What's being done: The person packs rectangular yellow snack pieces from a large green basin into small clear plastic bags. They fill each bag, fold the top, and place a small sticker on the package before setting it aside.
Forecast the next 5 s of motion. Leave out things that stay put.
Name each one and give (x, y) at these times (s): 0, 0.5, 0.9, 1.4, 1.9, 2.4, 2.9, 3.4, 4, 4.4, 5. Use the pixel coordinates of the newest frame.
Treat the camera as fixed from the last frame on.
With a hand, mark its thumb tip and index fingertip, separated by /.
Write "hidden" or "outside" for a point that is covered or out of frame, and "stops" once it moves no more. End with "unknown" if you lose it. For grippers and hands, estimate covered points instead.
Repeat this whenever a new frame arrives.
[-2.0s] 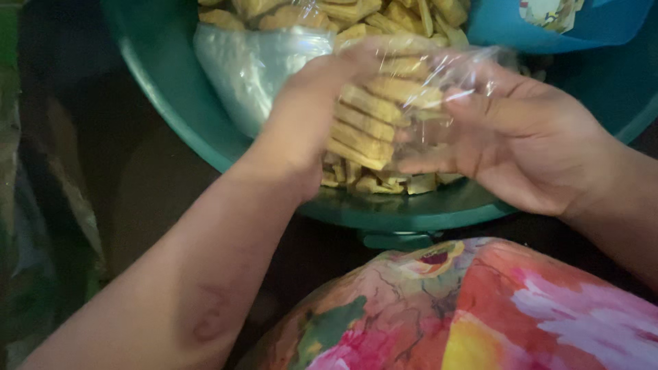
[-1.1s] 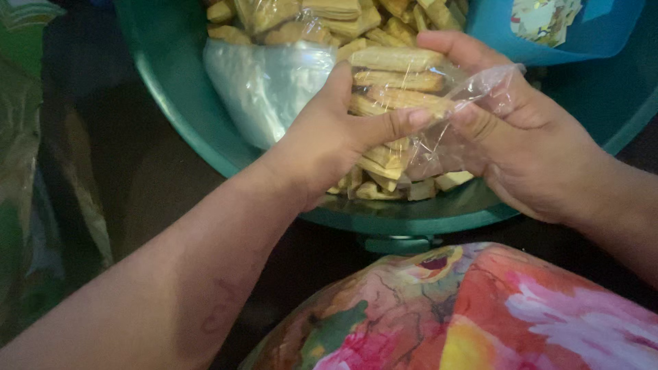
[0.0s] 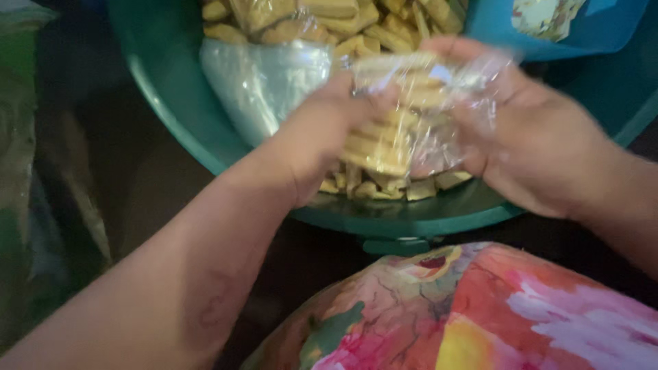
clear plastic bag filled with yellow snacks: (401, 111) (391, 83) (401, 114) (422, 111) (421, 104) (434, 123) (434, 138) (433, 106) (422, 115) (403, 113) (426, 160)
left hand: (398, 94)/(395, 83) (339, 71)/(363, 76) (394, 74)/(391, 76) (431, 74)/(420, 80) (422, 65)/(414, 64) (467, 106)/(452, 94) (467, 123)/(439, 94) (416, 85)/(427, 89) (398, 85)/(408, 90) (388, 91)/(381, 76) (414, 137)/(427, 125)
right hand: (454, 105)/(427, 55) (493, 84)/(495, 66) (465, 100)/(455, 97) (472, 73)/(421, 74) (478, 67)/(429, 71) (484, 107)/(430, 66) (460, 123)/(426, 69) (475, 82)/(455, 79) (491, 81)/(471, 81) (533, 92)/(532, 37) (514, 83)/(535, 22)

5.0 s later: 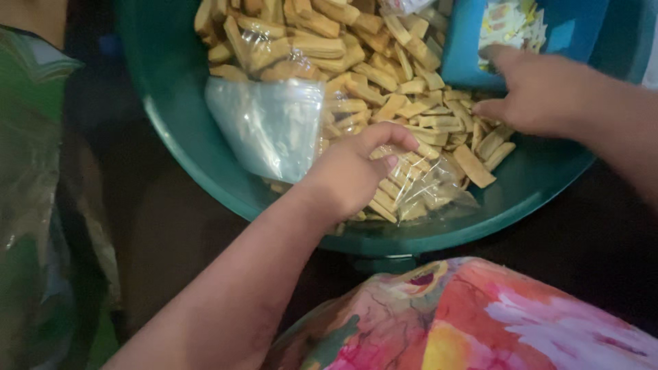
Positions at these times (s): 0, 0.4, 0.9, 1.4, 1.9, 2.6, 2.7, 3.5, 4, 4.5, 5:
clear plastic bag filled with yellow snacks: (409, 182) (407, 178) (405, 166) (394, 160) (392, 126) (413, 128) (405, 109) (407, 141) (409, 145) (408, 140) (409, 139)
small white printed sticker: hidden hidden (563, 20) (555, 4) (467, 118) (450, 114) (448, 114) (437, 109) (459, 94) (445, 114) (436, 116)
left hand: (397, 162)/(408, 150) (394, 161)/(405, 147) (389, 144)/(384, 135) (376, 139)/(389, 124) (358, 113)/(370, 89) (407, 150)/(404, 102) (395, 132)/(390, 117) (363, 123)/(388, 122) (368, 126)/(393, 122) (362, 119)/(389, 118) (361, 119)/(389, 117)
right hand: (488, 108)/(502, 53) (485, 93)/(494, 69) (531, 30)/(545, 13) (543, 18)/(537, 2) (484, 126)/(461, 110) (475, 83)/(474, 85) (464, 96)/(463, 100) (451, 125)/(455, 108) (477, 83)/(473, 82) (461, 119)/(467, 103) (460, 120)/(461, 112)

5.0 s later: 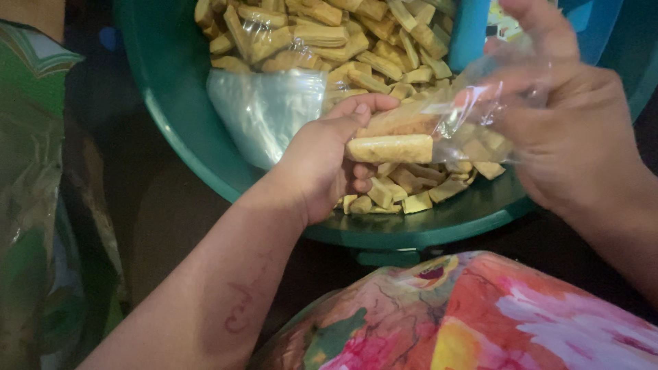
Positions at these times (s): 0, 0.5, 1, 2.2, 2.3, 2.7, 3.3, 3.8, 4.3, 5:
clear plastic bag filled with yellow snacks: (413, 131) (410, 132) (398, 131) (399, 129) (395, 119) stops
small white printed sticker: (442, 107) (428, 113) (414, 123) (411, 129) (408, 119) (413, 128) (413, 121) (412, 121) (409, 127) (410, 129)
left hand: (364, 110)/(393, 109) (374, 101)/(392, 113) (396, 121)/(376, 108) (410, 137)/(372, 82) (407, 129)/(358, 69) (404, 137)/(355, 89) (402, 125)/(364, 83) (401, 128)/(358, 83) (407, 135)/(373, 88) (400, 130)/(368, 94)
right hand: (467, 110)/(469, 101) (451, 117)/(453, 101) (437, 136)/(434, 111) (437, 127)/(438, 115) (439, 125)/(439, 115) (439, 143)/(437, 127) (442, 124)/(439, 117) (441, 123)/(442, 116) (441, 129)/(439, 120) (438, 123)/(435, 119)

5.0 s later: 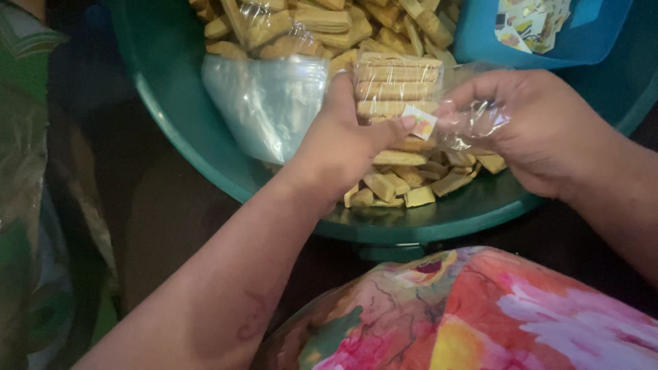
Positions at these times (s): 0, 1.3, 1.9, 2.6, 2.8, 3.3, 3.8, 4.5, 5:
clear plastic bag filled with yellow snacks: (406, 107) (407, 110) (395, 121) (399, 110) (400, 113) (398, 117) (393, 124) (542, 22) hidden
small white printed sticker: (418, 121) (416, 125) (409, 137) (413, 120) (410, 124) (408, 134) (405, 138) hidden hidden
left hand: (410, 122)/(376, 85) (411, 129)/(361, 69) (410, 128)/(381, 85) (411, 128)/(382, 75) (401, 132)/(381, 92) (403, 122)/(389, 83) (401, 132)/(385, 81) (407, 130)/(396, 117) (346, 135)/(352, 122)
right hand: (448, 116)/(444, 112) (441, 124)/(442, 114) (426, 147)/(430, 145) (443, 121)/(438, 108) (443, 126)/(431, 112) (440, 130)/(430, 116) (438, 138)/(428, 126) (508, 85)/(494, 60) (506, 87)/(489, 56)

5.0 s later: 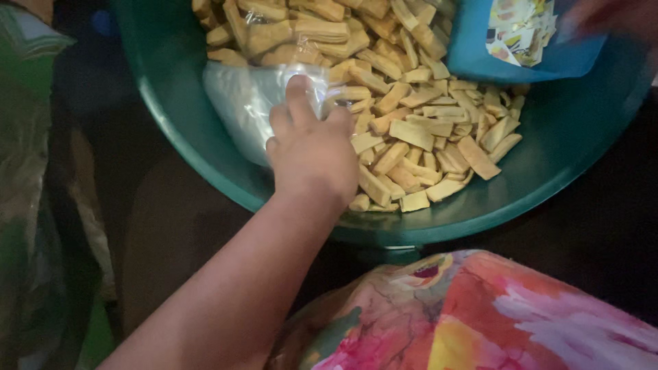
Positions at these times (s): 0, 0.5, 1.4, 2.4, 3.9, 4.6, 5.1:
empty clear plastic bag: (267, 107) (393, 148) (418, 103) (423, 164) (424, 133) (433, 172) (424, 55)
left hand: (342, 137)/(349, 124) (407, 126)/(420, 91) (382, 83)/(392, 78) (432, 130)/(419, 124) (422, 95)/(426, 97) (408, 100)/(422, 116) (386, 101)/(396, 104)
right hand: (499, 90)/(483, 59) (427, 177)/(421, 62) (454, 110)/(462, 104) (445, 133)/(450, 152) (463, 83)/(447, 114) (496, 55)/(431, 133) outside/(429, 14)

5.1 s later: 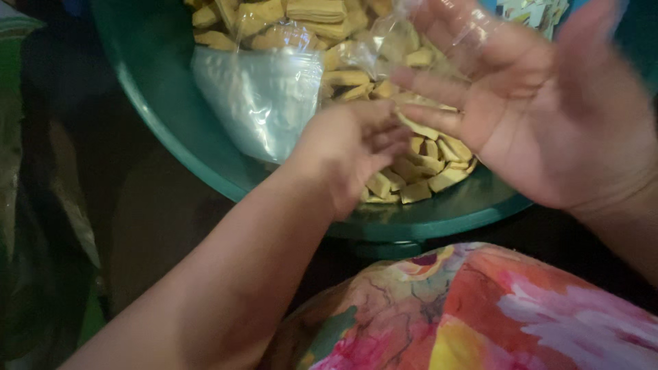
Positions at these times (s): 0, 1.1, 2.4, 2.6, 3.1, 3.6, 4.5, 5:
empty clear plastic bag: (427, 41) (424, 93) (416, 98) (416, 98) (377, 110) (399, 145) (387, 154) (387, 150)
left hand: (384, 94)/(394, 97) (440, 77)/(450, 86) (405, 55)/(389, 53) (387, 49)/(407, 67) (341, 83)/(360, 66) (397, 141)/(419, 125) (388, 148)/(410, 129) (386, 147)/(411, 122)
right hand: outside/(430, 0) (401, 188)/(370, 98) (421, 203)/(407, 163) (404, 196)/(373, 109) (444, 180)/(397, 150) (438, 186)/(430, 93) (415, 149)/(407, 113) (419, 155)/(423, 133)

